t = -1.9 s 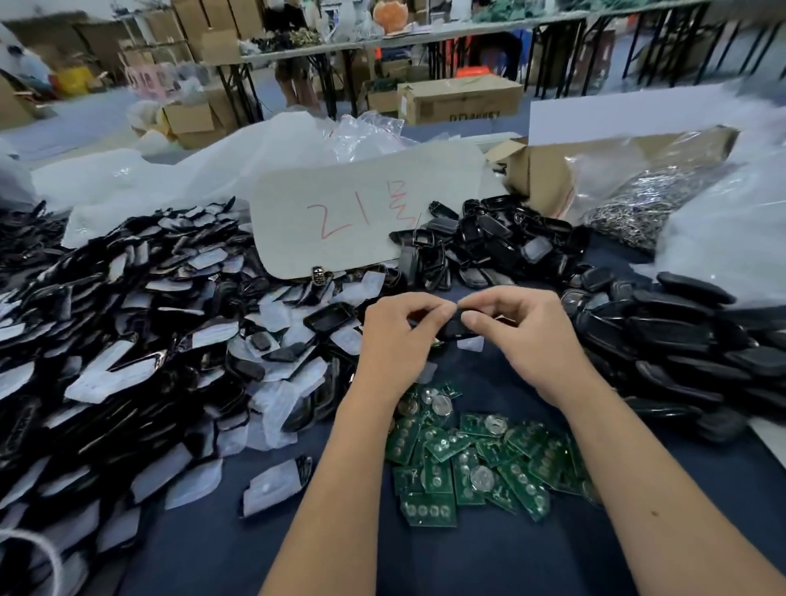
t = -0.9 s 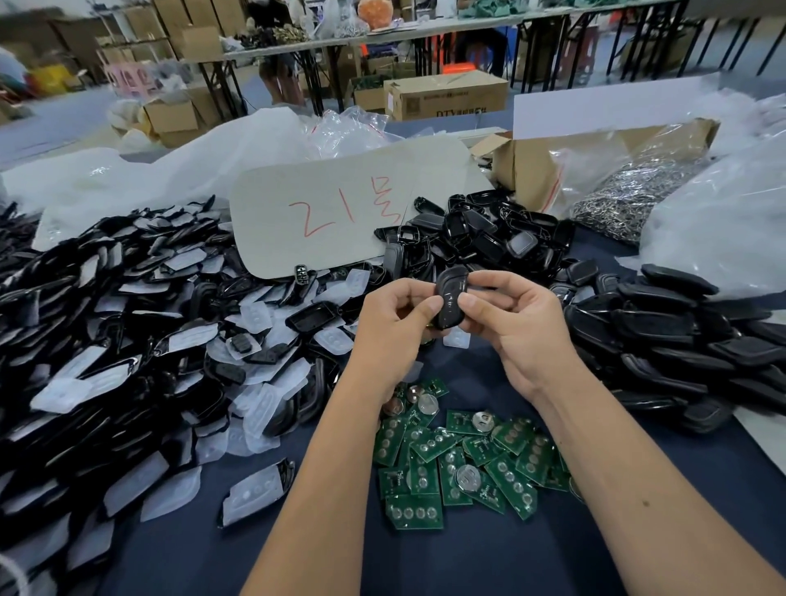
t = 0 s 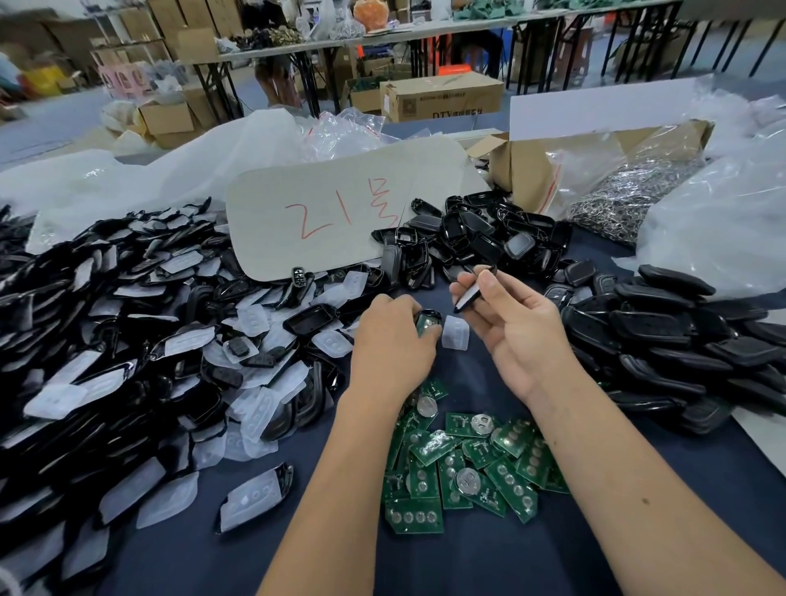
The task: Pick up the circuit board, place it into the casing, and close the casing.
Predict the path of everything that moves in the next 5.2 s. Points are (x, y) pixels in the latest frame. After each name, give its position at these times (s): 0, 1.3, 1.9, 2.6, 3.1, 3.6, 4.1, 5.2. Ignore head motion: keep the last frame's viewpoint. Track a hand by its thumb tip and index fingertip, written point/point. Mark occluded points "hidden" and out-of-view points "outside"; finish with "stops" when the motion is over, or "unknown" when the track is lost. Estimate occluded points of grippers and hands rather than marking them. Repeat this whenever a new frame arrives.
black key fob cover with button pad: (470, 294) (448, 309) (453, 301) (449, 314) (447, 307) (447, 315) (429, 306) (435, 312)
black key fob casing with circuit board: (427, 323) (419, 309) (439, 316) (446, 319) (446, 312) (447, 319) (429, 309) (435, 316)
left hand: (434, 322)/(418, 308) (417, 316)/(412, 309) (450, 324)/(455, 305) (448, 330)/(457, 309) (438, 329)/(437, 315) (433, 334)/(436, 284) (451, 329)/(429, 309) (438, 312)/(410, 307)
right hand: (482, 279)/(471, 273) (458, 296)/(449, 290) (446, 289)/(460, 292) (460, 300)/(449, 298) (451, 316)/(445, 293) (438, 332)/(437, 312) (453, 294)/(449, 312) (457, 298)/(462, 320)

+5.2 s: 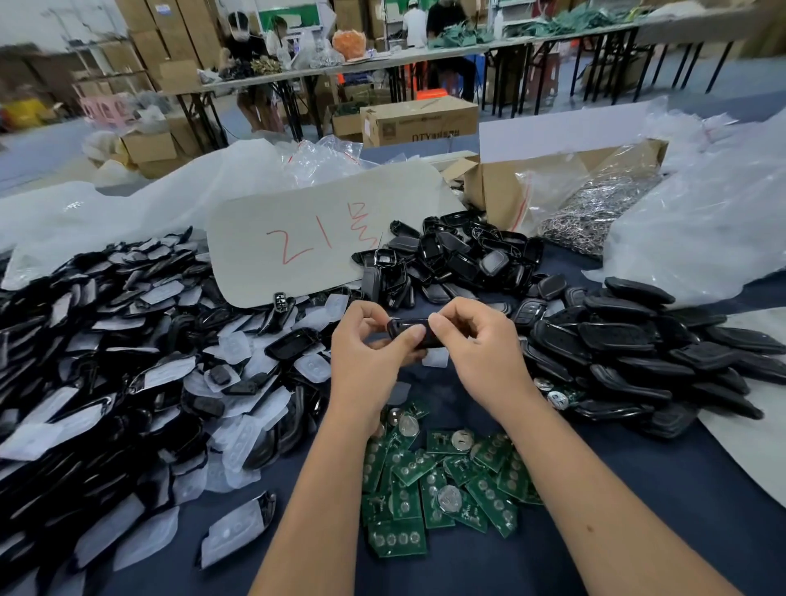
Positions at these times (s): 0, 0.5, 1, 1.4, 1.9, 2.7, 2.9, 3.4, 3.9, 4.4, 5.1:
black key fob cover with button pad: (414, 332) (428, 332) (580, 291) (627, 308) hidden hidden hidden hidden hidden hidden hidden
black key fob casing with circuit board: (414, 335) (428, 336) (580, 295) (627, 312) hidden hidden hidden hidden hidden hidden hidden
black key fob casing: hidden hidden hidden hidden (487, 269) (475, 291) (488, 311) (497, 308) (433, 295) (420, 301) (403, 309)
green circuit board: hidden hidden hidden hidden hidden (562, 397) (562, 397) (562, 397) (562, 397) (564, 401) (446, 350)
left hand: (417, 331)/(389, 328) (399, 316)/(409, 333) (539, 275)/(550, 303) (577, 295)/(590, 294) (462, 300)/(465, 288) (467, 302)/(469, 282) (485, 318)/(496, 302) (493, 312)/(477, 312) (447, 283)/(419, 308) (429, 304)/(430, 313) (410, 312)/(386, 304)
right hand: (434, 316)/(440, 338) (438, 312)/(444, 330) (561, 295)/(569, 276) (611, 280)/(615, 274) (508, 276)/(479, 265) (491, 297)/(488, 292) (542, 371)/(520, 370) (561, 402)/(527, 360) (474, 408)/(466, 393) (556, 345)/(551, 356) (439, 354)/(441, 355)

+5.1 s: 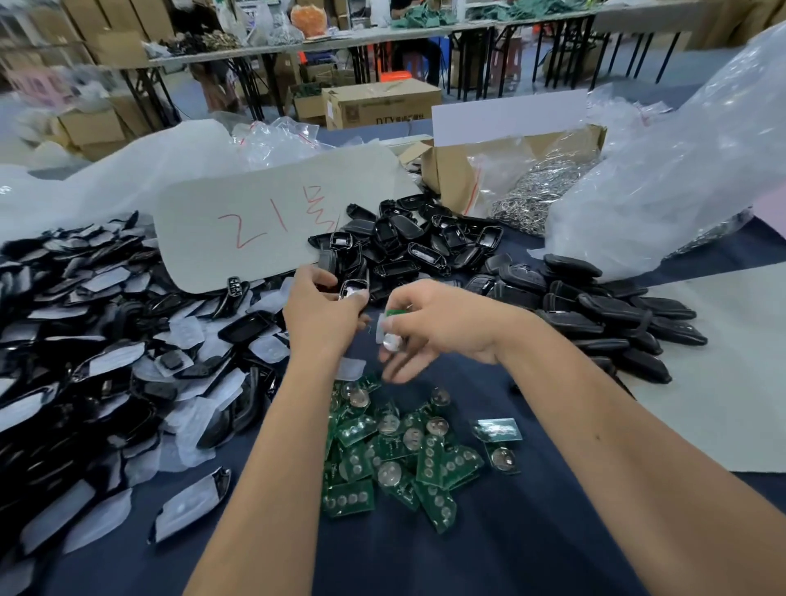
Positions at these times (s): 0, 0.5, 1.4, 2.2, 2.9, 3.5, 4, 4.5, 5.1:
black key fob casing: (354, 290) (358, 319) (360, 320) (356, 306) (41, 344) (98, 310) (369, 322) (375, 319) (385, 327)
green circuit board: (393, 327) (375, 298) (366, 312) (359, 307) (60, 348) (106, 311) (373, 324) hidden hidden
black key fob cover with button pad: hidden hidden hidden hidden (145, 347) (211, 289) (385, 290) (391, 287) (400, 276)
left hand: (361, 293)/(336, 285) (331, 324)/(351, 311) (352, 317)/(353, 304) (348, 308)/(342, 295) (22, 336)/(34, 335) (98, 306)/(81, 300) (364, 300)/(368, 292) (372, 296)/(385, 301) (381, 299)/(389, 299)
right hand: (386, 330)/(387, 332) (374, 299)/(380, 291) (364, 312)/(374, 305) (364, 311)/(364, 303) (140, 339)/(134, 332) (221, 285)/(214, 279) (395, 290)/(392, 280) (399, 291)/(400, 268) (392, 281)/(395, 276)

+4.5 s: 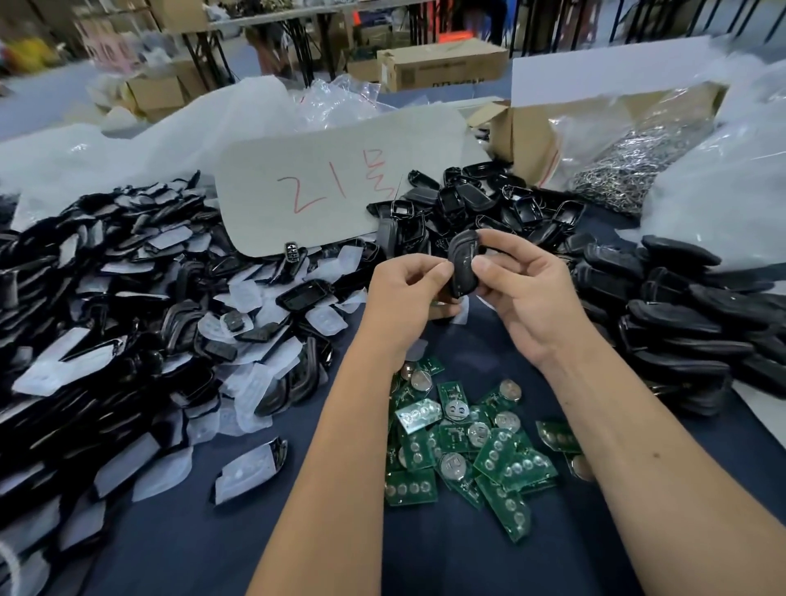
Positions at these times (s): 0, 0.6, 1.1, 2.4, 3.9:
black key fob casing: (442, 295) (453, 305) (440, 300) (445, 286) (460, 276)
black key fob cover with button pad: (463, 262) (474, 250) (475, 254) (456, 268) (461, 271)
left hand: (441, 270)/(455, 277) (452, 274)/(461, 274) (447, 296)/(425, 279) (454, 297)/(451, 282) (448, 289)/(443, 275)
right hand: (473, 267)/(476, 240) (464, 255)/(468, 250) (491, 250)/(475, 237) (448, 269)/(450, 266) (469, 271)/(464, 262)

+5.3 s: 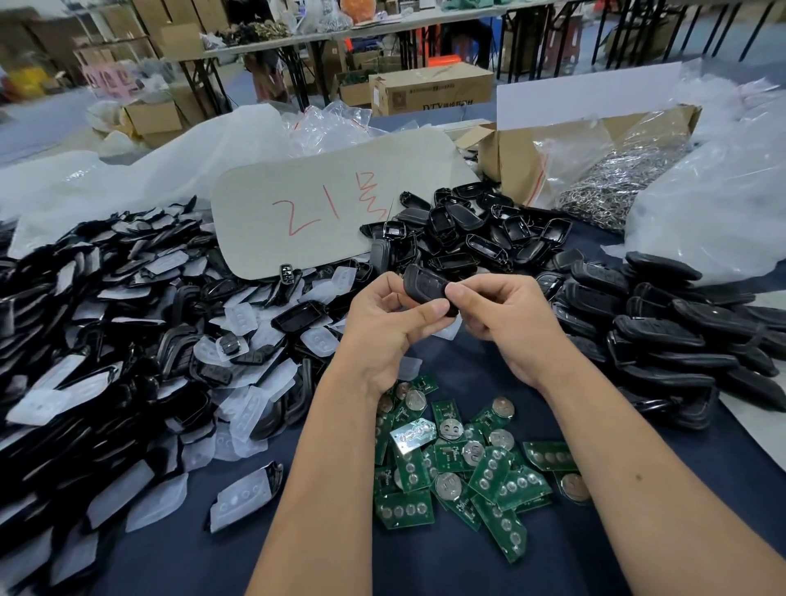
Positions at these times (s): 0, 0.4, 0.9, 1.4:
black key fob casing: (430, 290) (434, 291) (441, 292) (508, 277)
black key fob cover with button pad: (429, 285) (433, 286) (441, 288) (508, 273)
left hand: (446, 309)/(425, 300) (444, 309)/(429, 299) (425, 288)/(438, 298) (498, 273)/(494, 275)
right hand: (449, 286)/(445, 299) (452, 284)/(459, 307) (463, 271)/(460, 306) (494, 300)/(519, 299)

